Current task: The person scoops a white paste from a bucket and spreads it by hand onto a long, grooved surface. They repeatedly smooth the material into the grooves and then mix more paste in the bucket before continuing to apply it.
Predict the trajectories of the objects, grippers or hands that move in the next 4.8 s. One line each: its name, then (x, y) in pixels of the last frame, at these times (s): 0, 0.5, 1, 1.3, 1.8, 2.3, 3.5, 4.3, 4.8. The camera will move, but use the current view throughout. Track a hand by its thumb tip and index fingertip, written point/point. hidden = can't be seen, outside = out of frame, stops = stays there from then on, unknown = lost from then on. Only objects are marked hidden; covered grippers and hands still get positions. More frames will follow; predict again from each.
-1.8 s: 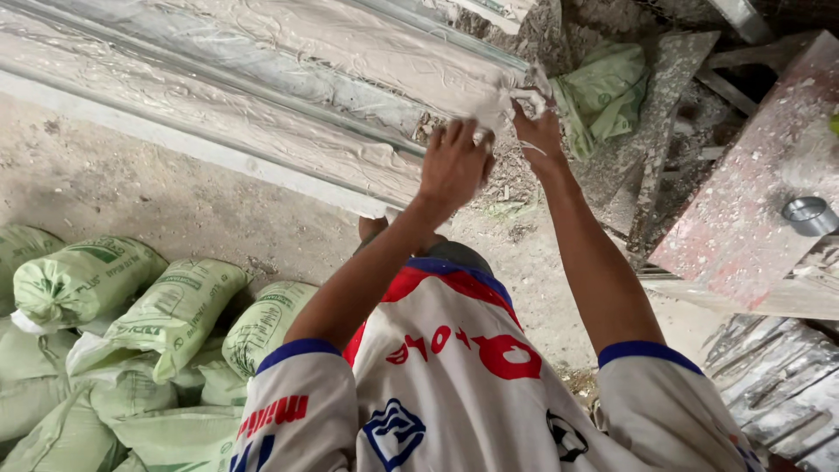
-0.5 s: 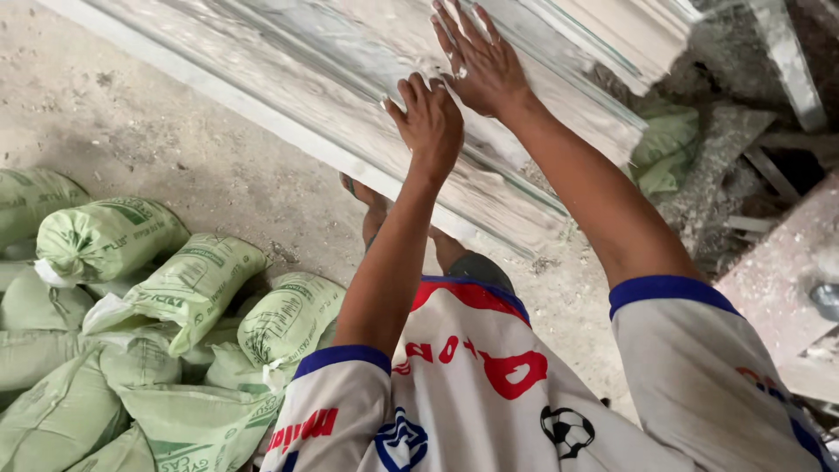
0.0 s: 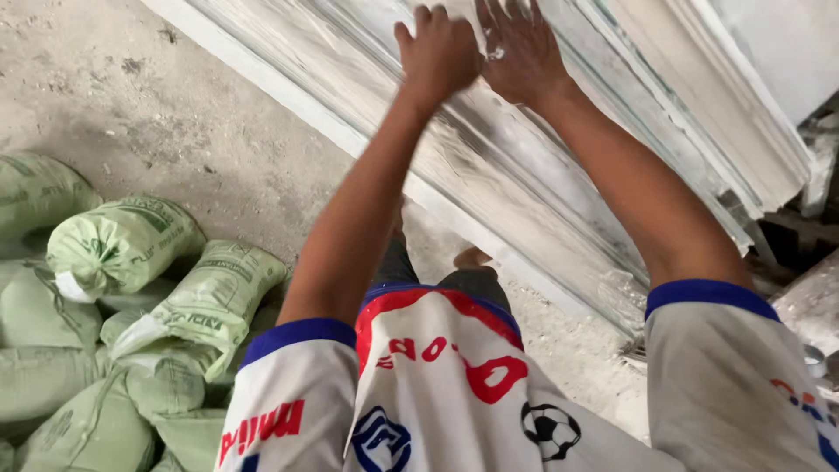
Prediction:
left hand: (459, 44)/(457, 37) (488, 100)/(484, 101) (441, 63)/(433, 42) outside outside outside outside outside outside
right hand: (478, 47)/outside (537, 75)/(548, 7) (450, 25)/outside outside outside outside outside outside unknown

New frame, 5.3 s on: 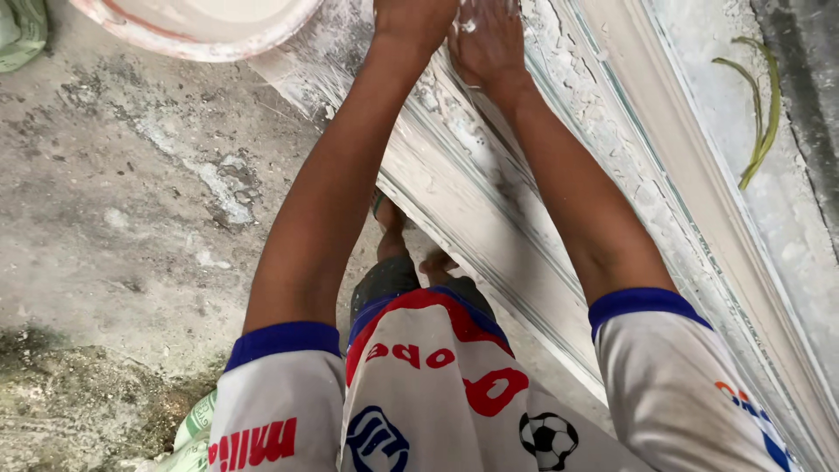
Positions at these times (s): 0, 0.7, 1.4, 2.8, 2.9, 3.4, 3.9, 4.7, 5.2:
left hand: (438, 31)/(433, 33) (455, 107)/(457, 103) (437, 14)/outside (664, 404)/(664, 386) (685, 417)/(686, 399) (725, 462)/(721, 444) outside outside (689, 470)/(688, 459)

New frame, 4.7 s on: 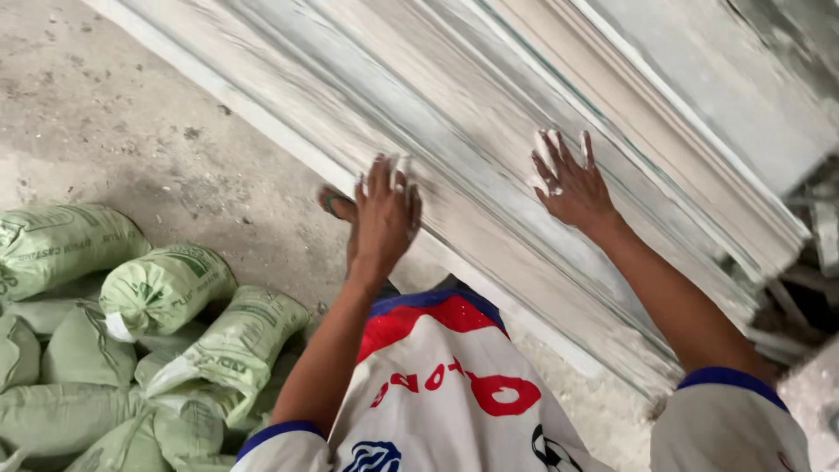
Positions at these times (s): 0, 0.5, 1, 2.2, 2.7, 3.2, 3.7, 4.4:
left hand: (418, 192)/(407, 176) (187, 40)/(181, 17) outside outside outside outside outside outside
right hand: (535, 185)/(530, 151) outside outside outside outside outside outside outside

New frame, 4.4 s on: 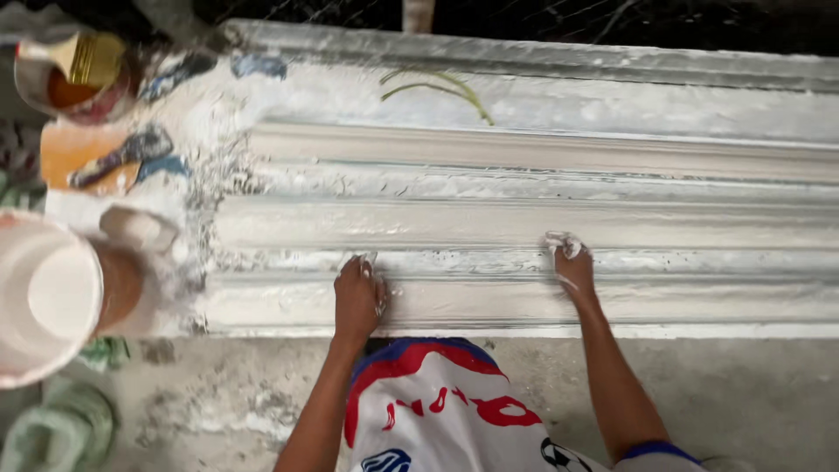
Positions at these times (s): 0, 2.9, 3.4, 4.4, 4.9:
small twine loop: hidden hidden (530, 194) (225, 293) (180, 341)
small twine loop: hidden hidden (523, 186) (326, 227) (203, 194)
left hand: (381, 283)/(370, 266) (457, 280)/(459, 265) (514, 240)/(511, 216) (234, 309)/(221, 293) (193, 356)/(176, 348)

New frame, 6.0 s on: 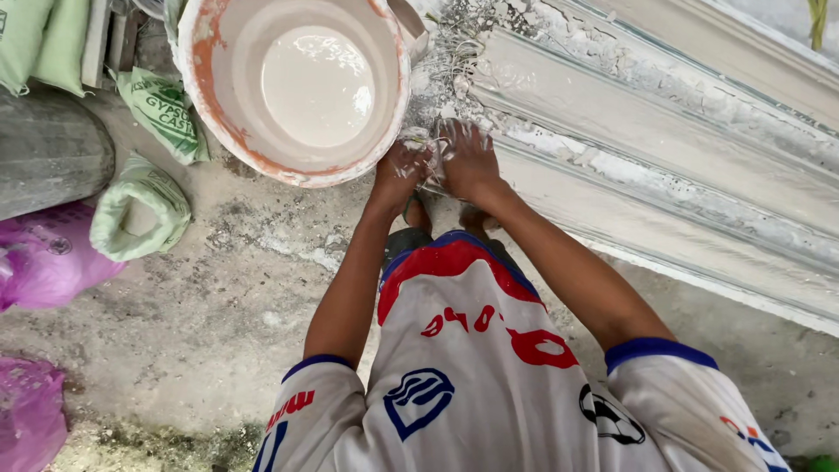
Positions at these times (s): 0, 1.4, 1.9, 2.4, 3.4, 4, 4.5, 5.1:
left hand: (428, 148)/(413, 154) (412, 154)/(402, 142) (403, 175)/(397, 166) (443, 191)/(437, 186) (481, 193)/(470, 177) (440, 189)/(438, 168) (444, 187)/(438, 173) (451, 190)/(440, 174)
right hand: (445, 181)/(444, 135) (474, 149)/(477, 136) (458, 156)/(471, 147) (459, 157)/(473, 150) (582, 201)/(585, 196) (454, 139)/(460, 128) (453, 151)/(465, 146) (496, 193)/(516, 170)

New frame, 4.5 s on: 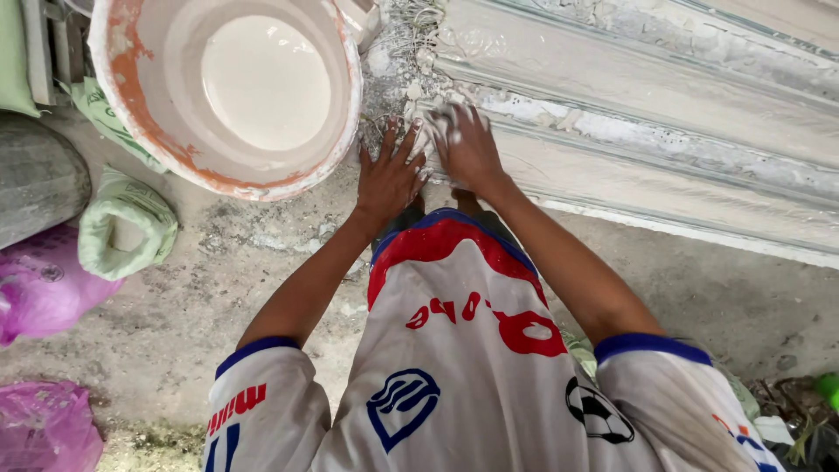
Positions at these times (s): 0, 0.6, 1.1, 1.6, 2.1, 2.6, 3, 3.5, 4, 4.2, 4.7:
left hand: (426, 169)/(419, 155) (434, 171)/(421, 156) (480, 174)/(465, 161) (425, 171)/(414, 155) (434, 167)/(417, 152) (397, 178)/(387, 162) (399, 179)/(381, 162) (419, 185)/(408, 171) (461, 162)/(466, 161) (461, 151)/(470, 168) (458, 169)/(458, 187)
right hand: (431, 130)/(443, 122) (482, 169)/(500, 141) (535, 178)/(546, 141) (451, 166)/(466, 153) (579, 193)/(592, 186) (451, 170)/(448, 124) (424, 168)/(419, 120) (510, 163)/(499, 143) (523, 138)/(526, 138) (489, 161)/(491, 153) (532, 147)/(541, 143)

